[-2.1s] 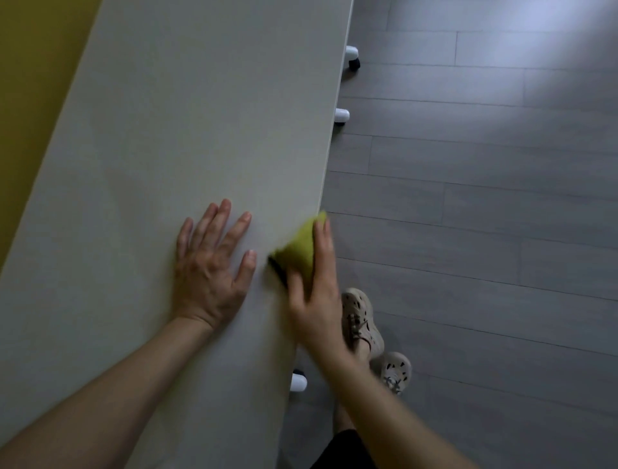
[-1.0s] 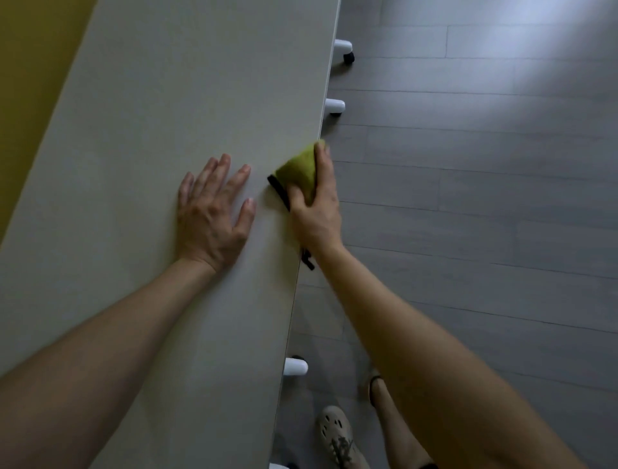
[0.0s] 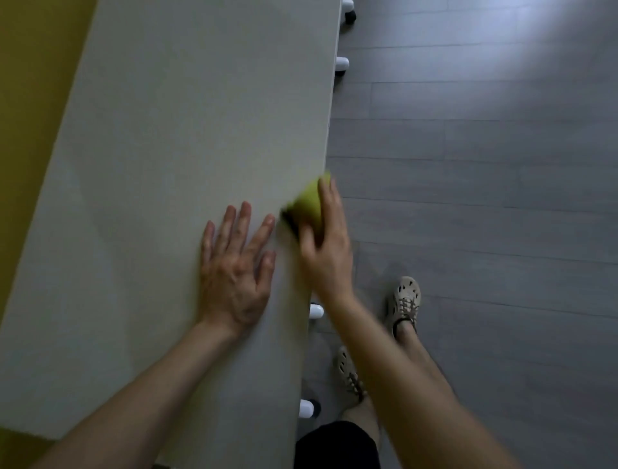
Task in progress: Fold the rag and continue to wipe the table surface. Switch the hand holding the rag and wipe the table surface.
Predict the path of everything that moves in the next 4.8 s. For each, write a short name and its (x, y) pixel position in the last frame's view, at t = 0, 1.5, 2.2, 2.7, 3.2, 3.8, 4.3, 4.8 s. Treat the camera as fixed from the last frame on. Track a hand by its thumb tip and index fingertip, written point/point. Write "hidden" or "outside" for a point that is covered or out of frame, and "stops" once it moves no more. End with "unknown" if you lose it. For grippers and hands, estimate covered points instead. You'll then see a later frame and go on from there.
yellow rag with black trim: (307, 208) (284, 437) (283, 468) (193, 426) (93, 336) (92, 408) (78, 435) (90, 406)
left hand: (268, 249)/(266, 212) (245, 405)/(224, 342) outside/(261, 383) (160, 408)/(140, 354) (144, 361)/(113, 346) (78, 395)/(48, 410) (126, 406)/(110, 418) (72, 381)/(82, 427)
right hand: (302, 224)/(323, 178) (280, 455)/(298, 395) outside/(287, 442) (201, 380)/(172, 382) (54, 285)/(46, 298) (91, 346)/(68, 399) (93, 326)/(77, 327) (90, 348)/(59, 337)

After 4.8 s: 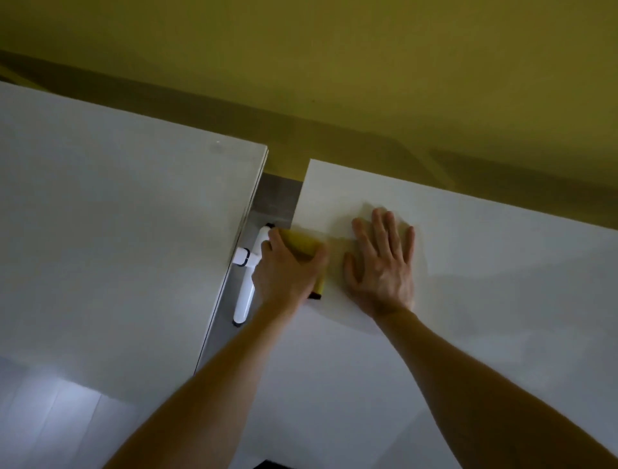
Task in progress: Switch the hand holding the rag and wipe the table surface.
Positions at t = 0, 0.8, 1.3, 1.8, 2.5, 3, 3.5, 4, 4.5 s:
yellow rag with black trim: (303, 251) (315, 213) (322, 218) (310, 244) (293, 286) (274, 345) (301, 254) (281, 311) (255, 398)
left hand: (328, 247)/(286, 235) (330, 203)/(294, 185) (341, 223)/(304, 188) (325, 244)/(290, 217) (310, 289)/(278, 258) (294, 347)/(257, 315) (315, 255)/(280, 235) (298, 310)/(264, 289) (269, 400)/(240, 373)
right hand: (351, 253)/(363, 221) (350, 255)/(361, 222) (353, 253)/(365, 221) (352, 253)/(364, 220) (348, 254)/(361, 220) (347, 255)/(358, 220) (338, 331)/(340, 296) stops

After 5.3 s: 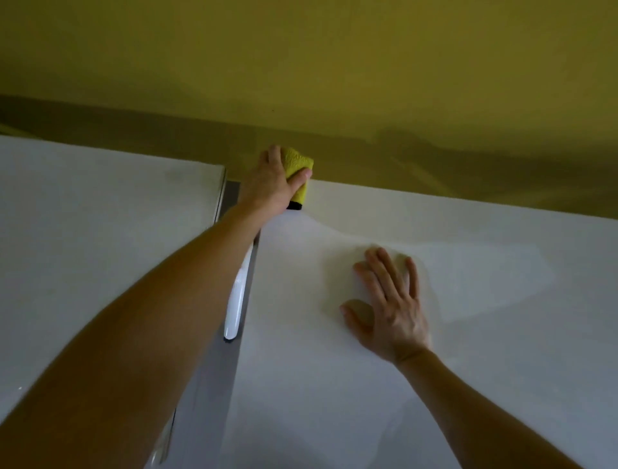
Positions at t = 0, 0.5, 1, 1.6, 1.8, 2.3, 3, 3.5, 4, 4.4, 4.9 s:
yellow rag with black trim: (295, 171) (341, 220) (374, 203) (361, 197) (307, 190) (405, 192) (423, 190) (415, 204) (373, 201) outside (465, 210)
left hand: (309, 168)/(278, 150) (346, 240)/(335, 182) (301, 267)/(286, 232) (299, 268)/(284, 232) (297, 270)/(283, 233) (298, 266)/(284, 231) (296, 267)/(282, 234) (304, 266)/(301, 234) (422, 312)/(378, 252) (475, 338)/(463, 242) (476, 341)/(456, 244)
right hand: (349, 301)/(366, 264) (385, 276)/(408, 249) (352, 213)/(380, 174) (351, 191)/(372, 181) (294, 170)/(314, 173) (394, 173)/(412, 187) (413, 180)/(431, 192) (403, 195)/(419, 191) (365, 197)/(377, 185) outside (462, 198)/(463, 198)

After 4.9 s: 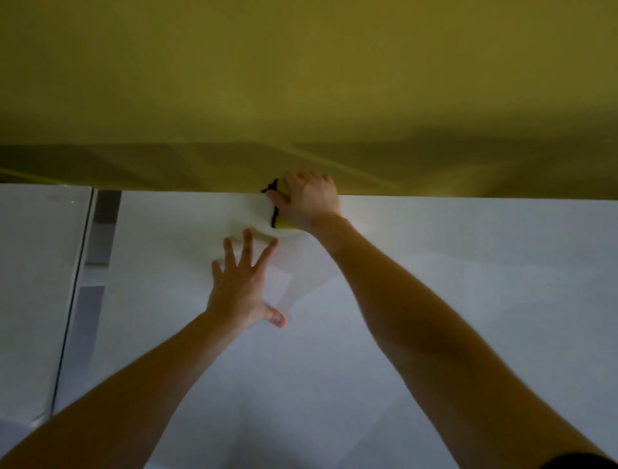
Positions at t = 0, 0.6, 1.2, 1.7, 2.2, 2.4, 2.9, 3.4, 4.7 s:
yellow rag with black trim: (285, 201) (263, 200) (419, 193) (350, 200) (391, 195) (345, 207) (542, 196) (521, 204) (419, 203)
left hand: (292, 320)/(272, 233) (291, 318)/(257, 229) (294, 320)/(259, 230) (292, 319)/(258, 229) (312, 319)/(311, 244) (389, 335)/(365, 243) (421, 343)/(419, 246) (417, 347)/(418, 247) (416, 339)/(420, 245)
right hand: (270, 190)/(289, 189) (252, 191)/(272, 188) (410, 180)/(423, 190) (335, 195)/(350, 190) (382, 191)/(392, 188) (334, 205)/(347, 191) (530, 185)/(546, 198) (511, 197)/(524, 195) (408, 192)/(423, 191)

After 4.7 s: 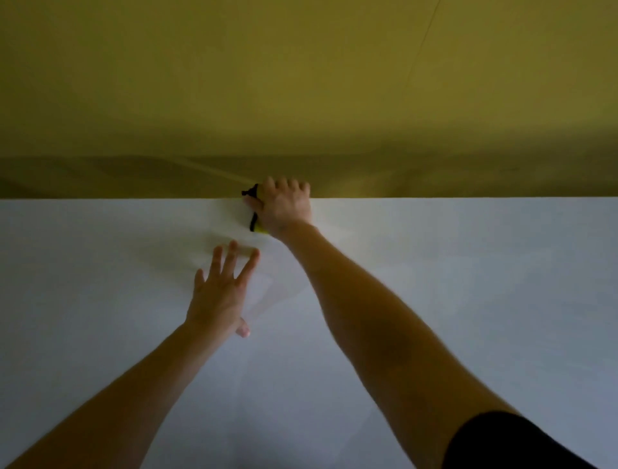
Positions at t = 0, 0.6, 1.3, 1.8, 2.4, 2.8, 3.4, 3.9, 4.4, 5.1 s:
yellow rag with black trim: (263, 205) (507, 198) (567, 195) (436, 203) (390, 206) (614, 194) outside (520, 205) (617, 197) (535, 200)
left hand: (258, 327)/(255, 241) (391, 317)/(381, 233) (387, 318)/(378, 238) (386, 318)/(380, 238) (383, 319)/(375, 239) (435, 314)/(426, 238) (537, 313)/(560, 225) (535, 310)/(558, 227) (537, 309)/(560, 225) (488, 323)/(499, 237)
right hand: (247, 195)/(270, 195) (508, 186)/(516, 198) (569, 183)/(578, 195) (427, 195)/(438, 192) (379, 197)/(389, 192) (617, 181)/outside outside (514, 194)/(516, 196) (607, 181)/(614, 192) (535, 183)/(537, 187)

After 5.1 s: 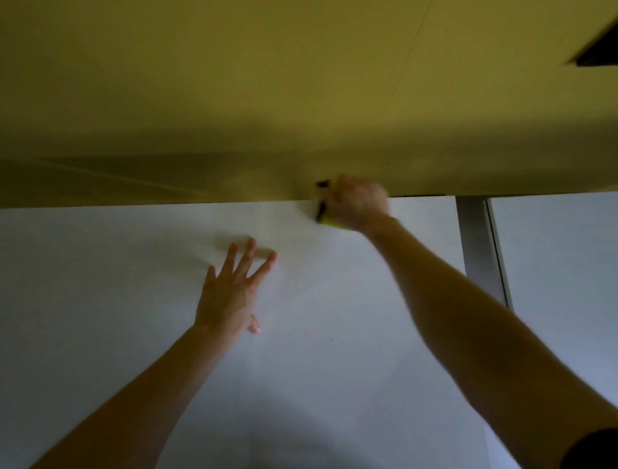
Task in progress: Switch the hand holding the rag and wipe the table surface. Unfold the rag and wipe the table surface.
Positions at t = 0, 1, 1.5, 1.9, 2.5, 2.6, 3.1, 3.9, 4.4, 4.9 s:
yellow rag with black trim: (333, 201) (448, 293) outside outside outside outside outside (586, 416) outside outside
left hand: (267, 325)/(274, 242) (266, 323)/(273, 245) outside outside outside outside outside (523, 371)/(553, 290) (531, 375)/(564, 292) (532, 377)/(565, 293)
right hand: (324, 185)/(341, 188) (471, 259)/(465, 270) outside outside outside outside outside (548, 402)/(600, 369) outside outside

